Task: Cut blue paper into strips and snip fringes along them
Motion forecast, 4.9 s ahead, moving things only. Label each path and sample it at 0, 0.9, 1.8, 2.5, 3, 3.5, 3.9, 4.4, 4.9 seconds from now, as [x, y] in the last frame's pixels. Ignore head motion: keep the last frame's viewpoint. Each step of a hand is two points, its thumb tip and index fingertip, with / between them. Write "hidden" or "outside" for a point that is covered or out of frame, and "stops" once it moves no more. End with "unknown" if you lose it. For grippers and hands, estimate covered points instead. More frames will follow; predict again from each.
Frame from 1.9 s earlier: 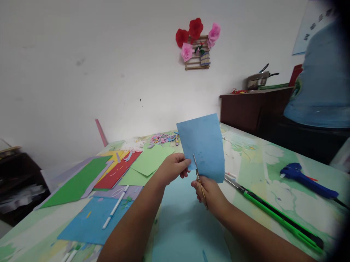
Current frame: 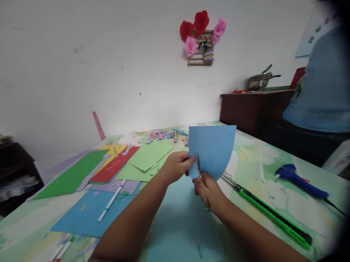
gold-handled scissors: [200, 175] [202, 176] [203, 176] [201, 175] [201, 175] [204, 175] [207, 174] stops
blue paper sheet: [211, 149] [215, 154] [215, 152] [213, 152] [211, 151] [217, 153] stops
left hand: [196, 159]/[192, 169] [198, 163]/[193, 172] [200, 162]/[195, 171] [199, 161]/[194, 172] [199, 161]/[193, 172] [199, 161]/[196, 172] [202, 165]/[195, 175] [202, 165]/[195, 176] [201, 161]/[198, 170]
right hand: [195, 176]/[188, 179] [195, 179]/[186, 177] [198, 177]/[189, 179] [195, 176]/[190, 182] [192, 175]/[190, 181] [196, 178]/[193, 181] [203, 179]/[195, 180] stops

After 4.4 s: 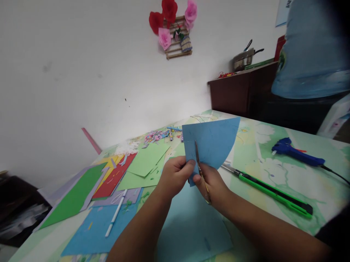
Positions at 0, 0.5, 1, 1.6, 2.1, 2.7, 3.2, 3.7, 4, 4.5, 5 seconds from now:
gold-handled scissors: [200, 171] [199, 169] [193, 172] [195, 174] [196, 176] [196, 177] [199, 162] [189, 150] [187, 148] [184, 153] [185, 156]
blue paper sheet: [210, 143] [208, 143] [200, 147] [198, 146] [199, 145] [202, 151] [180, 173] stops
small blue paper strip: hidden hidden hidden hidden hidden [182, 167] [172, 163] [171, 163] [168, 151] [166, 157] [167, 161]
left hand: [193, 161]/[187, 173] [191, 158]/[190, 167] [182, 149]/[184, 152] [183, 150]/[184, 157] [182, 150]/[183, 159] [179, 149]/[180, 158] [171, 146]/[170, 146] [176, 147]/[179, 152] [173, 149]/[177, 156] [169, 160]/[177, 168] [169, 162]/[180, 169]
right hand: [194, 177]/[191, 177] [192, 178]/[191, 178] [187, 181]/[190, 183] [189, 182]/[189, 183] [189, 184]/[191, 184] [187, 185]/[193, 183] [190, 163]/[196, 171] [186, 163]/[194, 156] [184, 163]/[190, 152] [180, 176]/[187, 156] [182, 183]/[194, 160]

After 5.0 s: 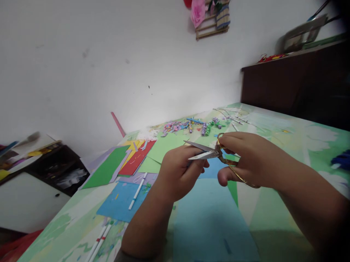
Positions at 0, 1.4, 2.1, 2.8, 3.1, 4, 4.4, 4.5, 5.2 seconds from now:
gold-handled scissors: [218, 153] [223, 154] [226, 155] [224, 153] [224, 154] [227, 161] [230, 163] [230, 163] [231, 167]
small blue paper strip: [198, 156] [201, 155] [200, 158] [198, 153] [199, 154] [201, 163] [203, 164] [203, 164] [204, 172]
left hand: [201, 158]/[214, 167] [203, 158]/[215, 164] [208, 161]/[215, 175] [204, 158]/[210, 168] [203, 158]/[214, 166] [206, 167]/[215, 176] [206, 169]/[216, 177] [205, 169]/[216, 178] [211, 179]/[219, 187]
right hand: [214, 183]/[229, 159] [221, 185]/[234, 160] [221, 182]/[234, 159] [220, 179]/[236, 159] [220, 184]/[236, 161] [224, 197]/[237, 165] [226, 202]/[243, 170] [226, 201]/[244, 170] [226, 195]/[239, 168]

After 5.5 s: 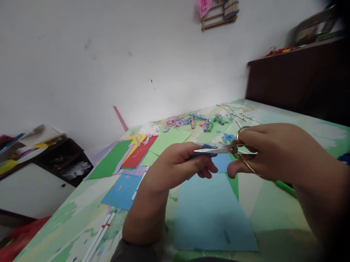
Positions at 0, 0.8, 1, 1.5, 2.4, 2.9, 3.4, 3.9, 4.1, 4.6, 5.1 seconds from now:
left hand: [211, 159]/[218, 163] [213, 152]/[223, 163] [212, 152]/[223, 164] [213, 156]/[225, 164] [211, 157]/[224, 164] [213, 159]/[222, 171] [216, 161]/[224, 169] [209, 152]/[218, 162] [211, 155]/[220, 164] [211, 156]/[219, 167] [218, 158]/[221, 166]
right hand: [224, 173]/[246, 153] [225, 172]/[243, 156] [226, 175]/[241, 156] [228, 179]/[242, 160] [224, 178]/[239, 155] [225, 177]/[241, 155] [226, 175]/[242, 154] [222, 173]/[236, 156] [223, 176]/[239, 159] [222, 174]/[238, 154] [225, 174]/[239, 155]

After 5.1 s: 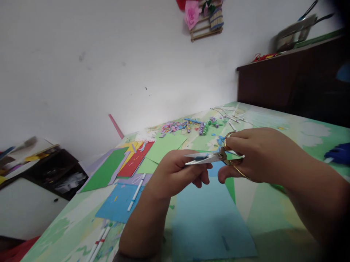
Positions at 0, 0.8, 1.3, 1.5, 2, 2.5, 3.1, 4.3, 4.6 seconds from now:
gold-handled scissors: [222, 156] [223, 154] [224, 154] [225, 154] [226, 157] [223, 152] [224, 152] [229, 155] [228, 151]
right hand: [217, 178]/[230, 157] [217, 182]/[231, 161] [218, 184]/[234, 160] [219, 184]/[234, 160] [221, 183]/[236, 160] [219, 179]/[230, 156] [217, 180]/[230, 156] [223, 179]/[238, 159] [222, 172]/[239, 156]

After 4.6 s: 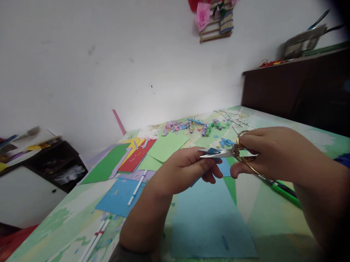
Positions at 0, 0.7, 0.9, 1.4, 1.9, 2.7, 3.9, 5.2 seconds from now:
gold-handled scissors: [235, 151] [231, 157] [231, 157] [232, 159] [231, 159] [225, 151] [226, 158] [228, 158]
small blue paper strip: [213, 153] [206, 158] [208, 159] [217, 157] [215, 160] [208, 148] [208, 156] [213, 161]
left hand: [216, 161]/[222, 165] [212, 163]/[220, 173] [213, 162]/[222, 175] [215, 164]/[222, 175] [210, 168]/[216, 181] [206, 155]/[212, 166] [215, 165]/[214, 178] [220, 167]/[219, 175]
right hand: [228, 172]/[244, 157] [228, 186]/[240, 163] [226, 186]/[238, 162] [225, 189]/[240, 164] [223, 188]/[240, 165] [219, 173]/[233, 160] [217, 181]/[232, 162] [220, 177]/[236, 162]

